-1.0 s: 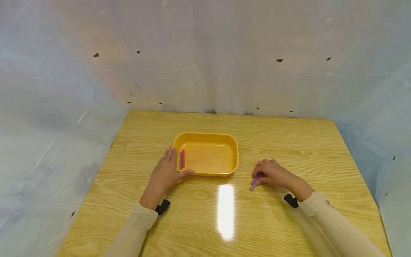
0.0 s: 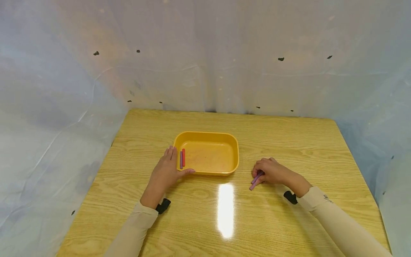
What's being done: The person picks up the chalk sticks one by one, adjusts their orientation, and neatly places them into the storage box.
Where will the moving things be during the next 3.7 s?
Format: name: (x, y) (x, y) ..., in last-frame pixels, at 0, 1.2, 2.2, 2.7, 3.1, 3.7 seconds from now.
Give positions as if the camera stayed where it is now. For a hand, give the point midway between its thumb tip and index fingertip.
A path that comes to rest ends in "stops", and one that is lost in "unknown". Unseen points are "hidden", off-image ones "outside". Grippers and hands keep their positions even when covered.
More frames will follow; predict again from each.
purple chalk stick: (256, 177) (254, 167) (255, 166) (255, 163) (256, 158) (250, 155)
right hand: (253, 180) (251, 171) (252, 163) (252, 160) (253, 155) (247, 151)

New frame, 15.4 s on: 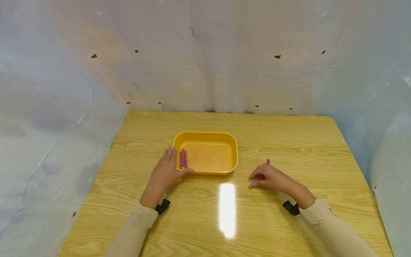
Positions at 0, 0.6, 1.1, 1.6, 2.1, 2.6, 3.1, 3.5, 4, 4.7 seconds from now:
pinkish-lilac chalk stick: (255, 182) (255, 183) (255, 183) (253, 182) (252, 172) (253, 161) (253, 158) (253, 154) (247, 151) (232, 152)
right hand: (250, 183) (250, 186) (250, 186) (248, 184) (248, 174) (250, 164) (251, 156) (250, 151) (245, 148) (229, 149)

